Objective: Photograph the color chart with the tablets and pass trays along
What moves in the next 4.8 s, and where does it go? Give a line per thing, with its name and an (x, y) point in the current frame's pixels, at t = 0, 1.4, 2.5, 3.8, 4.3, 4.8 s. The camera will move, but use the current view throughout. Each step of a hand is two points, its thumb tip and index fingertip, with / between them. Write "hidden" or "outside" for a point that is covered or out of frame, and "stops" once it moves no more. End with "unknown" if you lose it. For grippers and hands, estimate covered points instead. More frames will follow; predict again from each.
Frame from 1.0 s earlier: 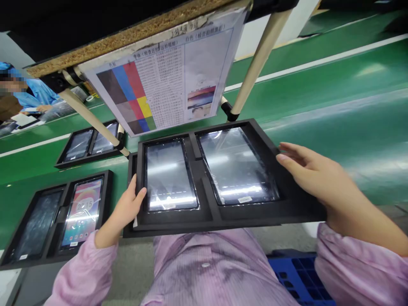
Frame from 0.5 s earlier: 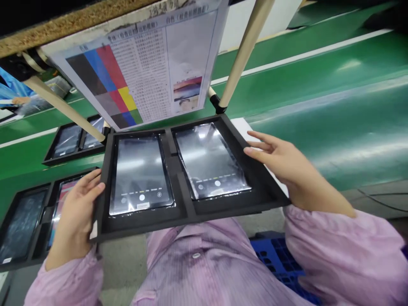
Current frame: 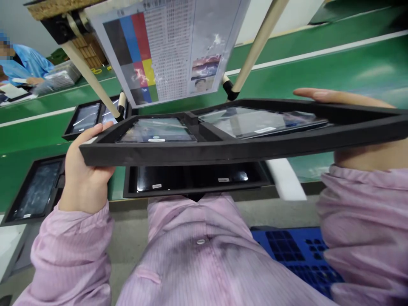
black foam tray: (204, 136) (184, 153) (184, 153) (184, 153) (184, 153) (190, 151)
black tablet: (153, 131) (153, 151) (153, 151) (153, 151) (153, 151) (157, 154)
black tablet: (258, 122) (212, 138) (212, 138) (212, 138) (212, 138) (219, 141)
white foam strip: (284, 177) (237, 152) (236, 147) hidden (281, 153) (281, 153)
left hand: (101, 126)/(109, 124) (143, 187)/(151, 176) (187, 176)/(192, 169) (157, 187)/(160, 175) (154, 188)/(147, 171) (147, 180)/(131, 168)
right hand: (321, 92)/(303, 91) (266, 149)/(248, 141) (253, 138)/(237, 137) unknown

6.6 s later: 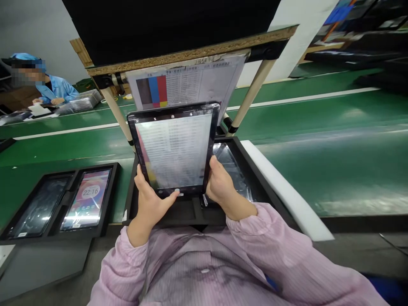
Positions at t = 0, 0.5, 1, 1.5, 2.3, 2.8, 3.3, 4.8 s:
black tablet: (174, 151) (174, 151) (180, 173) (167, 179) (183, 213) stops
black tablet: (231, 170) (231, 170) (231, 170) (231, 170) (223, 172) (185, 152) (179, 152) (220, 178)
left hand: (176, 189)/(138, 165) (176, 191)/(139, 167) (141, 185)/(139, 173) (137, 181)/(136, 174) (163, 197)/(161, 179) (179, 189)/(148, 163) (178, 189)/(138, 168) (196, 170)/(190, 165)
right hand: (212, 155)/(195, 155) (211, 155)/(193, 155) (222, 162)/(221, 119) (239, 159)/(231, 147) (239, 166)/(240, 153) (233, 158)/(211, 147) (219, 152)/(200, 159) (290, 135)/(283, 116)

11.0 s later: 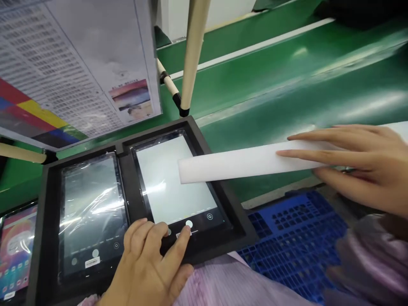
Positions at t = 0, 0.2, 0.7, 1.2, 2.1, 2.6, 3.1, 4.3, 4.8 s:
white foam strip: (287, 156) (293, 157) (259, 164) (232, 170) (256, 172) (235, 180) stops
black foam tray: (135, 204) (135, 204) (135, 204) (135, 204) (135, 204) (135, 204) (134, 209) (135, 263) (135, 263)
black tablet: (91, 212) (91, 212) (91, 212) (91, 212) (91, 212) (91, 212) (91, 215) (83, 199) (81, 198)
black tablet: (177, 185) (177, 185) (177, 185) (177, 185) (177, 185) (177, 185) (175, 197) (179, 199) (179, 199)
left hand: (181, 253)/(187, 229) (184, 250)/(188, 228) (120, 277)/(128, 257) (150, 295)/(156, 258) (114, 282)/(121, 258) (108, 280)/(103, 251) (39, 284)/(13, 259) (92, 266)/outside (100, 260)/outside
right hand: (308, 163)/(276, 156) (316, 164)/(285, 156) unknown

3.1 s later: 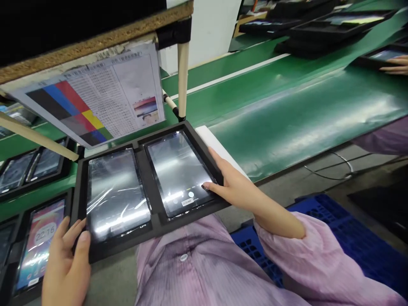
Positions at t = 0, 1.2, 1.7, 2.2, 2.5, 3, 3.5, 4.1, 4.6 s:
black foam tray: (150, 185) (152, 222) stops
black tablet: (116, 193) (112, 175) (110, 175) (105, 177) (104, 181) (111, 169) (104, 166) (91, 185) (103, 207)
left hand: (84, 232)/(64, 217) (121, 221)/(55, 211) (126, 219)/(53, 214) (126, 218)/(55, 212) (115, 220)/(56, 214) (126, 218)/(67, 204) unknown
right hand: (206, 179)/(209, 147) (128, 178)/(131, 179) (132, 177)/(129, 182) (129, 180)/(127, 184) (129, 177)/(129, 184) (144, 172)/(139, 174) (146, 168)/(136, 169) (129, 174)/(121, 161) (113, 177)/(112, 125)

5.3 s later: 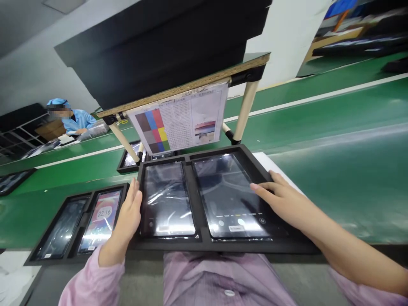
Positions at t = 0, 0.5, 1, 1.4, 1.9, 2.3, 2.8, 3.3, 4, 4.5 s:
black tablet: (233, 196) (205, 186) (171, 175) (172, 171) (173, 169) (168, 179) (201, 198) (232, 201) (238, 206) (238, 206)

